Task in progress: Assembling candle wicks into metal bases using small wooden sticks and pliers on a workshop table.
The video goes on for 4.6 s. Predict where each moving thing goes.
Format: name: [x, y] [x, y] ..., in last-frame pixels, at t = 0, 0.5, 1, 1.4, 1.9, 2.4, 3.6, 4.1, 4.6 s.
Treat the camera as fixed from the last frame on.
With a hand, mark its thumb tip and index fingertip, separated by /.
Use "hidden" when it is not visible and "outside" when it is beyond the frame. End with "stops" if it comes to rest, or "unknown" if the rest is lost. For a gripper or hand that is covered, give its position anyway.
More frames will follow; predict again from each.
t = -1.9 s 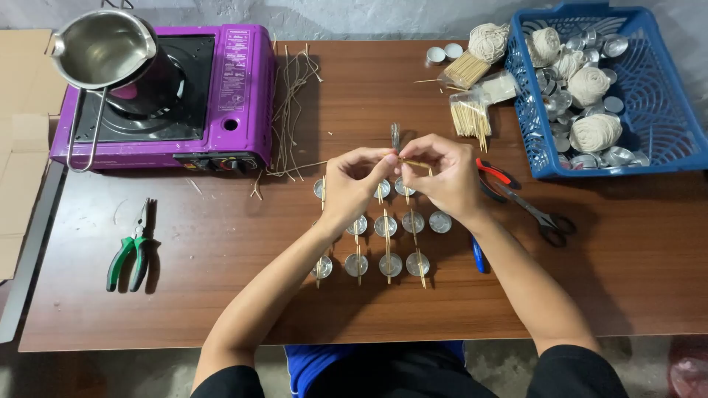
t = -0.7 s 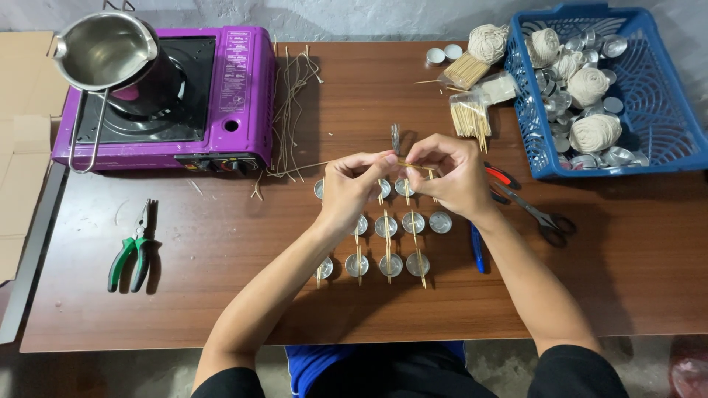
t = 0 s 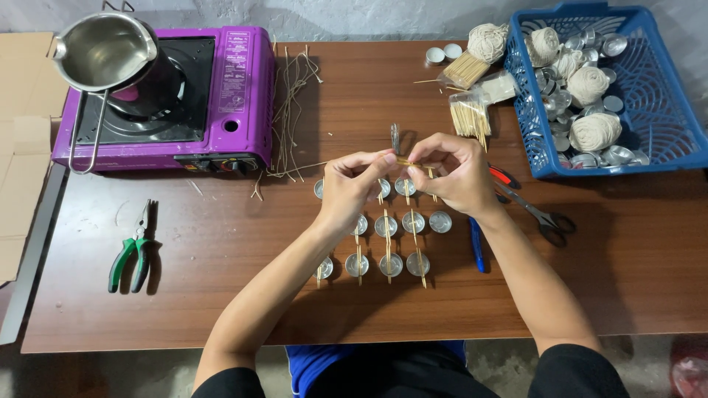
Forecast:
pair of wooden sticks: [415, 165] [414, 156] [411, 160] [410, 159] [407, 159] [414, 154] [433, 182] [449, 216] [453, 219]
left hand: [395, 158]/[393, 153] [395, 157]/[391, 150] [401, 173]/[400, 160] [396, 166]/[400, 162] [391, 165]/[391, 163] [393, 163]/[394, 158] [417, 182]/[420, 175] [439, 203]/[440, 194] [442, 210]/[446, 207]
right hand: [407, 170]/[411, 158] [408, 159]/[410, 150] [413, 152]/[412, 155] [410, 154]/[408, 153] [406, 152]/[402, 151] [409, 155]/[406, 144] [448, 185]/[449, 182] [463, 229]/[461, 233] [464, 229]/[464, 235]

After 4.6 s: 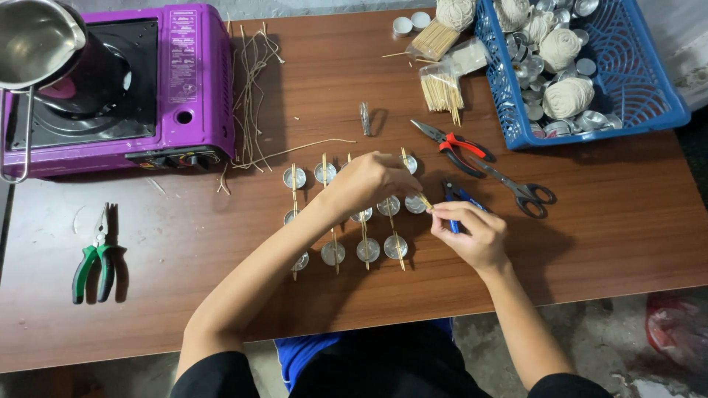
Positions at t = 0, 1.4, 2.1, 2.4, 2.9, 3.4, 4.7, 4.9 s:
pair of wooden sticks: [424, 200] [363, 140] [364, 141] [359, 141] [357, 141] [356, 138] [421, 206] [417, 207]
left hand: [412, 192]/[416, 188] [329, 141]/[347, 134] [331, 139]/[348, 145] [330, 141]/[343, 148] [331, 143]/[342, 149] [339, 140]/[344, 150] [419, 183]/[409, 188] [419, 179]/[411, 186]
right hand: [435, 210]/[435, 215] [360, 141]/[356, 137] [362, 139]/[358, 136] [362, 137]/[359, 135] [364, 135]/[358, 134] [360, 133]/[356, 130] [422, 224]/[420, 225] [417, 225]/[417, 226]

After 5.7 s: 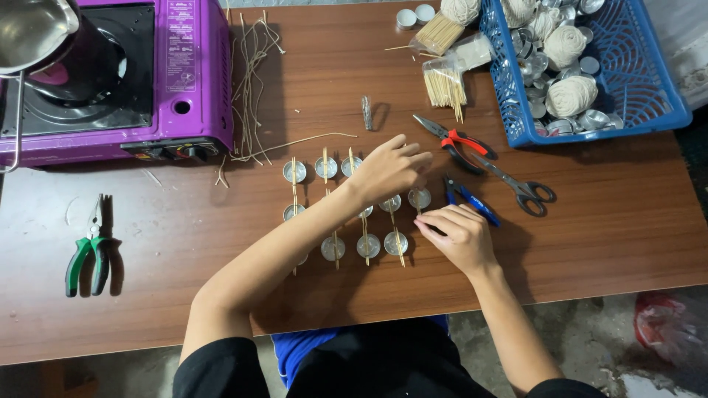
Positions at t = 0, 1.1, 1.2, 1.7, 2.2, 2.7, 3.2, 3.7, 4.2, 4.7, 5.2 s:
left hand: [420, 174]/[417, 177] [402, 180]/[392, 168] [372, 176]/[360, 168] [270, 177]/[284, 189] [259, 168]/[277, 185] [265, 166]/[280, 183] [268, 165]/[279, 182] stops
right hand: [417, 218]/[420, 221] [416, 222]/[428, 219] [423, 221]/[430, 213] [424, 228]/[422, 178] [420, 226]/[418, 183] [419, 219]/[417, 180] [416, 217]/[415, 176] [418, 221]/[416, 175] [425, 212]/[423, 191] stops

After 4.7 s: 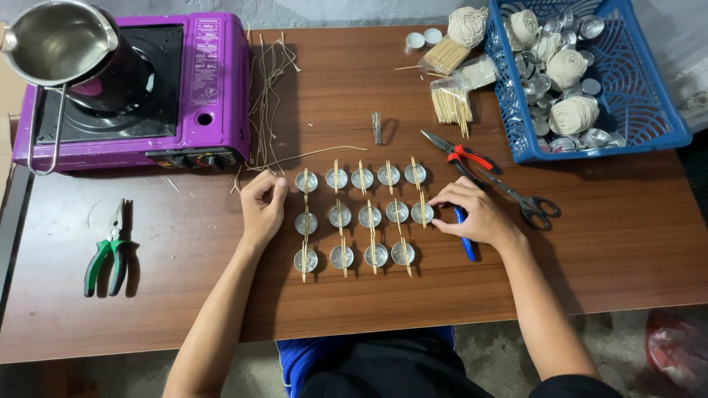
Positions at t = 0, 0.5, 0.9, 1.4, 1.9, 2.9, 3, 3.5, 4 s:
right hand: [432, 222]/[430, 207] [434, 219]/[430, 203] [435, 188]/[422, 156] [417, 193]/[411, 152] [417, 188]/[411, 155] [417, 187]/[411, 152] [417, 187]/[411, 152] [419, 185]/[411, 147] [449, 174]/[439, 152]

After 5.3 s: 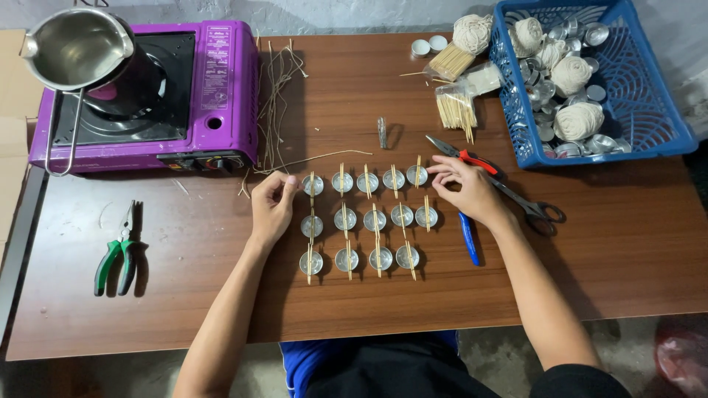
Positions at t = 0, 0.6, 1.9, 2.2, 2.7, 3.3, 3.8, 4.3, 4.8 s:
pair of wooden sticks: hidden hidden [470, 127] [471, 131] [471, 135] [403, 151] [414, 164] [408, 157] [421, 142]
left hand: [295, 175]/[303, 186] [296, 175]/[303, 186] [301, 173]/[307, 186] [329, 158]/[325, 167] [372, 142]/[369, 136] [410, 161]/[407, 152] [406, 157]/[403, 149] [407, 151]/[401, 140] [374, 132]/[367, 122]
right hand: [436, 186]/[432, 156] [479, 149]/[481, 140] [466, 141]/[470, 140] [472, 143]/[472, 142] [477, 149]/[481, 146] [406, 174]/[413, 174] [416, 185]/[419, 184] [403, 165]/[406, 155] [426, 144]/[425, 140]

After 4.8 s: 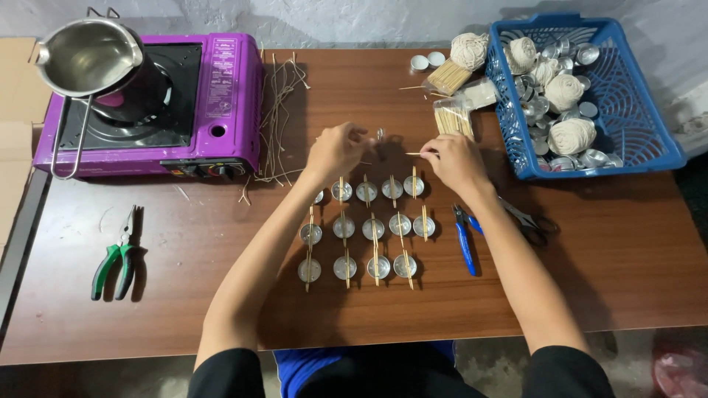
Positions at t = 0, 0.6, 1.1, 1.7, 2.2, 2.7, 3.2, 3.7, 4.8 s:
small bundle of silver wire: [379, 138] [376, 120] [367, 118] [359, 112] [363, 115] [370, 122] [370, 118] [375, 124] [379, 124]
blue-handled cutters: [467, 231] [467, 231] [467, 231] [467, 231] [467, 231] [467, 231] [467, 231] [467, 231] [439, 176]
left hand: [374, 143]/[367, 134] [385, 123]/[377, 120] [376, 121]/[367, 120] [374, 110]/[364, 119] [375, 117]/[358, 113] [381, 122]/[370, 107] [377, 121]/[367, 105] [390, 131]/[375, 110] [392, 130]/[378, 109]
right hand: [425, 156]/[423, 152] [414, 149]/[413, 140] [383, 127]/[383, 125] [405, 118]/[405, 123] [411, 116]/[414, 119] [410, 114]/[412, 115] [448, 147]/[459, 136] [486, 202]/[494, 200] [437, 179]/[421, 174]

